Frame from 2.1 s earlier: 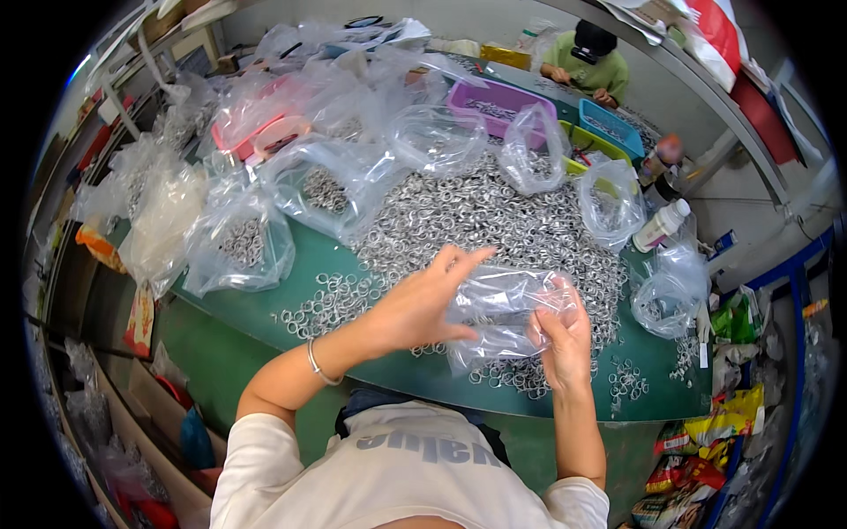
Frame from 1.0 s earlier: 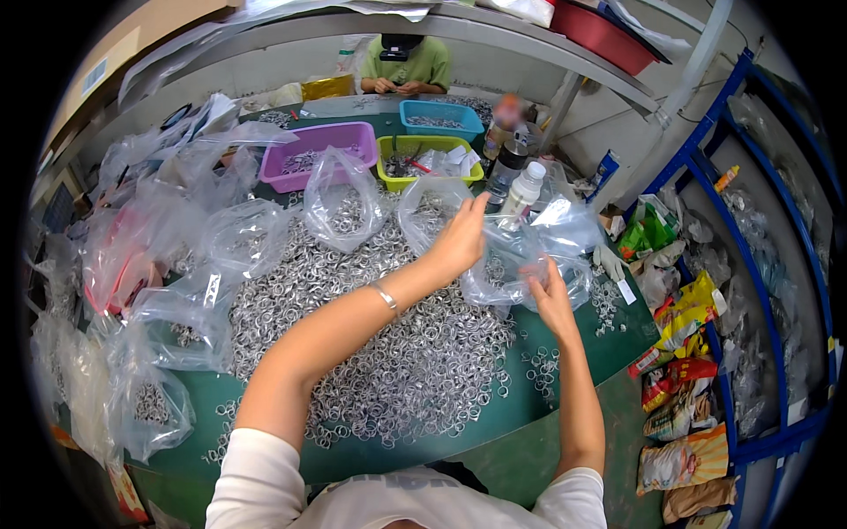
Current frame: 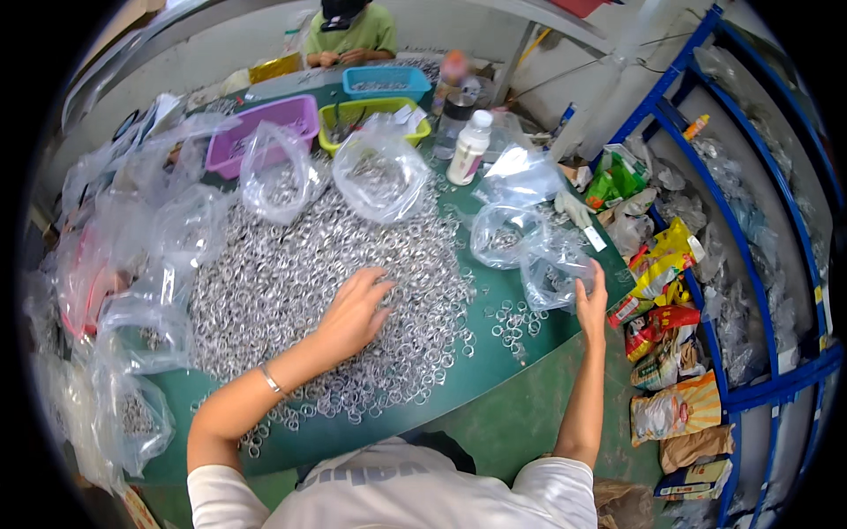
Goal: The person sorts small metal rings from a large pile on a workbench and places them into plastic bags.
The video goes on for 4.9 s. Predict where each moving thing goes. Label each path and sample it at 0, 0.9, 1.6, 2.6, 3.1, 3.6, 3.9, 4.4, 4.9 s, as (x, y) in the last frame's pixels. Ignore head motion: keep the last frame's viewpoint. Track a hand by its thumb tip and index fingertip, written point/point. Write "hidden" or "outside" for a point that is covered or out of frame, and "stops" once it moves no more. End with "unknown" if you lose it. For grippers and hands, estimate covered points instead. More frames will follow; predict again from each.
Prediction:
small bunch of silver rings: hidden hidden hidden hidden (271, 457) (257, 464) (248, 471) hidden hidden
left hand: (385, 311)/(392, 282) (400, 412)/(401, 378) (287, 448)/(267, 431) (280, 462)/(258, 440) (275, 464)/(274, 447) (264, 467)/(255, 452) (255, 472)/(245, 459) (241, 450)/(225, 438) (227, 434)/(217, 430)
right hand: (580, 280)/(591, 260) (524, 322)/(542, 306) (463, 325)/(469, 300) (284, 441)/(281, 445) (273, 425)/(251, 415) (286, 425)/(275, 421) (264, 421)/(253, 414) (277, 405)/(261, 401) (247, 410)/(240, 401)

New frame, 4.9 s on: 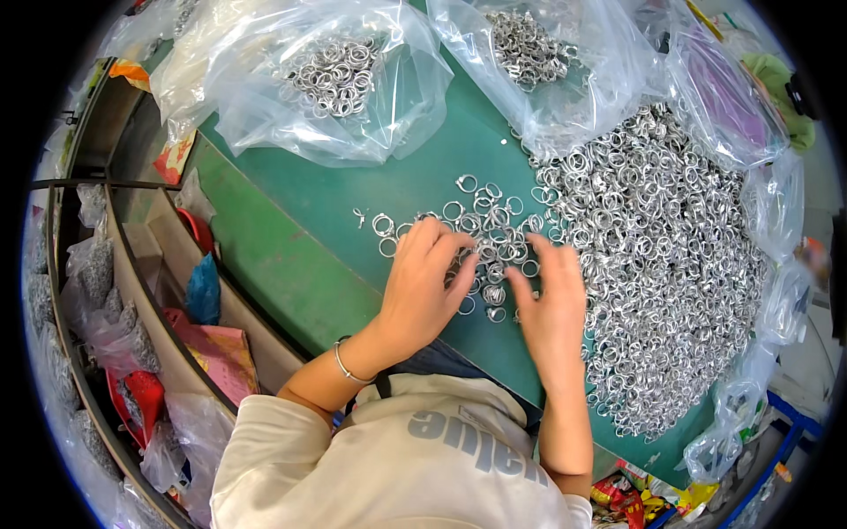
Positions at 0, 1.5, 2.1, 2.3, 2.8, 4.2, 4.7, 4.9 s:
small bunch of silver rings: hidden hidden (451, 240) (442, 250) hidden (423, 182) (380, 231) (385, 234)
handful of silver rings: hidden (574, 218) (508, 227) (549, 239) hidden hidden hidden (504, 217)
left hand: (466, 258)/(467, 245) (452, 230)/(454, 217) (449, 237)/(461, 230) (448, 247)/(457, 242) (434, 274)/(454, 263) (435, 191)/(439, 184) (405, 240)/(403, 215) (419, 239)/(414, 207)
right hand: (528, 271)/(532, 254) (571, 230)/(571, 217) (510, 239)/(517, 215) (533, 252)/(540, 234) (560, 245)/(557, 229) (540, 236)/(547, 225) (457, 233)/(472, 229) (485, 219)/(489, 221)

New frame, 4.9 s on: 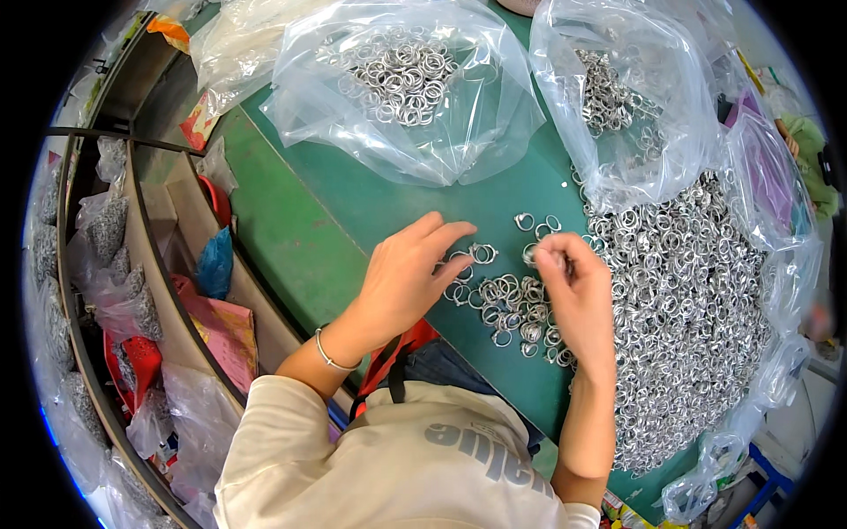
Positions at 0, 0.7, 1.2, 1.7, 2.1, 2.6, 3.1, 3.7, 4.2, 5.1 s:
small bunch of silver rings: (438, 257) (460, 275) (477, 290) (480, 290) (443, 273) (430, 258) (416, 242) (404, 283) (417, 284) (445, 286)
handful of silver rings: (556, 261) (527, 260) (539, 293) (531, 323) (566, 338) (550, 309) (531, 277) hidden hidden hidden
left hand: (469, 266)/(472, 234) (458, 238)/(465, 209) (486, 272)/(515, 266) (510, 314)/(531, 283) (449, 260)/(468, 265) (459, 260)/(462, 246) (417, 226)/(430, 225) (432, 279)/(430, 252) (453, 254)/(454, 237) (455, 255)/(472, 272)
right hand: (538, 259)/(540, 261) (509, 258)/(516, 249) (555, 276)/(542, 288) (548, 287)/(515, 302) (576, 298)/(544, 286) (489, 294)/(492, 277) (511, 271)/(511, 274) (456, 292)/(469, 269) (525, 273)/(515, 276) (558, 315)/(555, 301)

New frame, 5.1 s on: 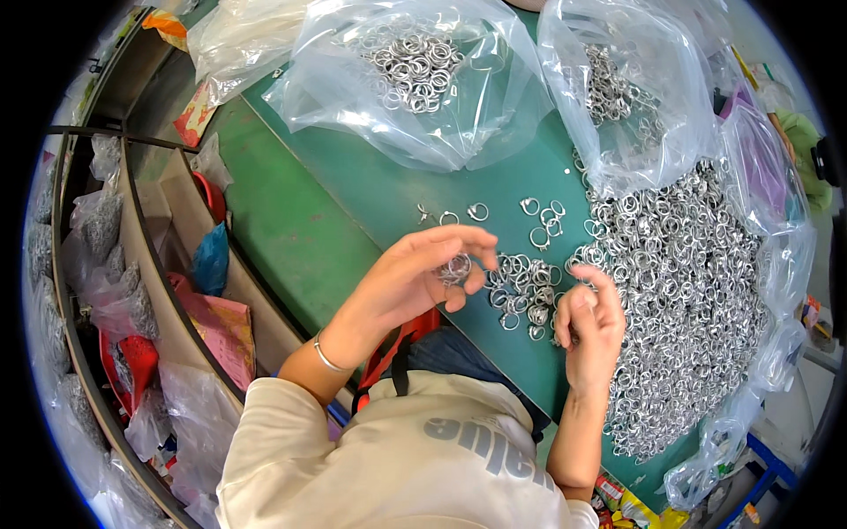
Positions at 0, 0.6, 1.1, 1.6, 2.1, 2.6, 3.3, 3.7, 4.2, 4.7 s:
left hand: (465, 237)/(482, 255) (495, 303)/(502, 283) (500, 315)/(511, 301) (503, 304)/(510, 285) (498, 302)/(513, 296) (516, 307)/(532, 293) (497, 297)/(506, 280) (480, 284)/(487, 258) (482, 272)/(498, 248) (480, 273)/(473, 239)
right hand: (565, 298)/(561, 284) (533, 320)/(549, 311) (566, 328)/(570, 325) (594, 306)/(596, 297) (588, 341)/(590, 336) (577, 320)/(584, 312) (537, 303)/(546, 285) (526, 274)/(537, 262) (551, 304)/(556, 306) (549, 294)/(558, 276)

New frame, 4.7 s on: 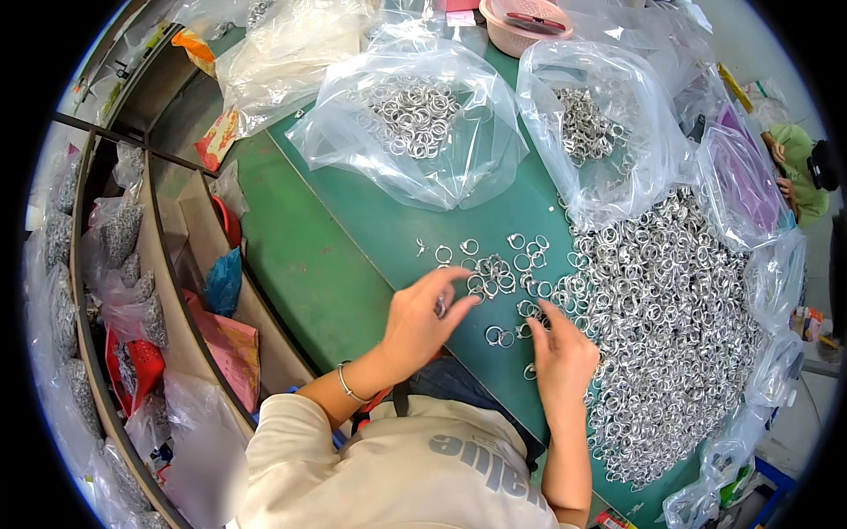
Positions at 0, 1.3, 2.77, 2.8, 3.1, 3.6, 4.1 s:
small bunch of silver rings: (441, 305) (500, 329) (537, 374) (537, 375) hidden hidden hidden
handful of silver rings: hidden (559, 372) (566, 385) (562, 386) (559, 395) hidden hidden
left hand: (471, 301)/(465, 270) (533, 336)/(532, 333) (541, 338)/(572, 355) (543, 340)/(575, 355) (581, 369)/(599, 354) (734, 428)/(773, 420) unknown
right hand: (535, 321)/(543, 304) (560, 336)/(555, 344) (594, 379)/(566, 374) (587, 382)/(563, 376) (592, 383)/(611, 354) (667, 372)/(662, 365) unknown

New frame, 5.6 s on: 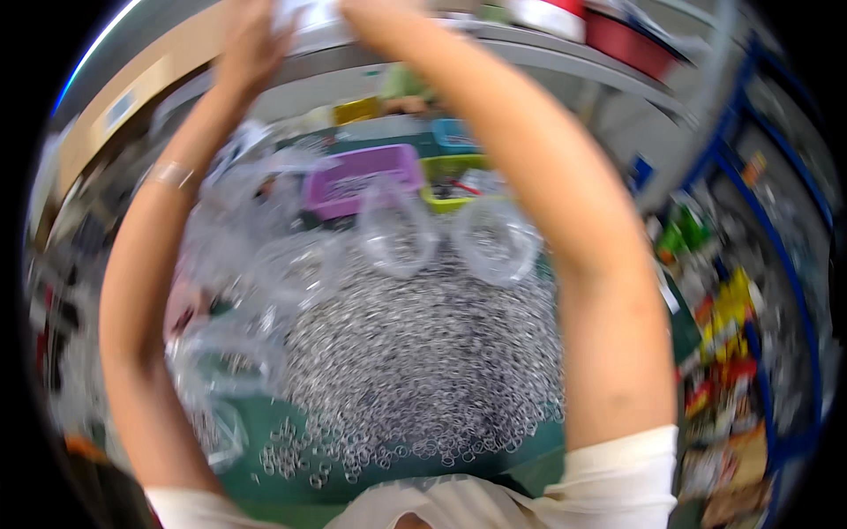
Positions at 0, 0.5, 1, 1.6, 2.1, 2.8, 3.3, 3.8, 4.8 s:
flat clear plastic bag: (311, 19) outside outside (460, 412) (358, 416) (328, 417) (343, 394) (313, 430) (299, 486)
handful of silver rings: hidden hidden hidden hidden hidden (411, 436) (396, 431) (376, 463) (348, 487)
left hand: (318, 6)/outside (289, 30)/(290, 14) (265, 25)/outside (361, 351)/(381, 329) (297, 419)/(297, 413) (277, 435)/(271, 429) (337, 469)/(313, 463) (324, 464)/(324, 458) (281, 484)/(250, 467)
right hand: (395, 23)/(400, 23) outside outside (554, 204)/(538, 220) (401, 425)/(386, 430) (379, 435)/(375, 426) (369, 434)/(373, 438) (350, 469)/(362, 468) (314, 471)/(338, 483)

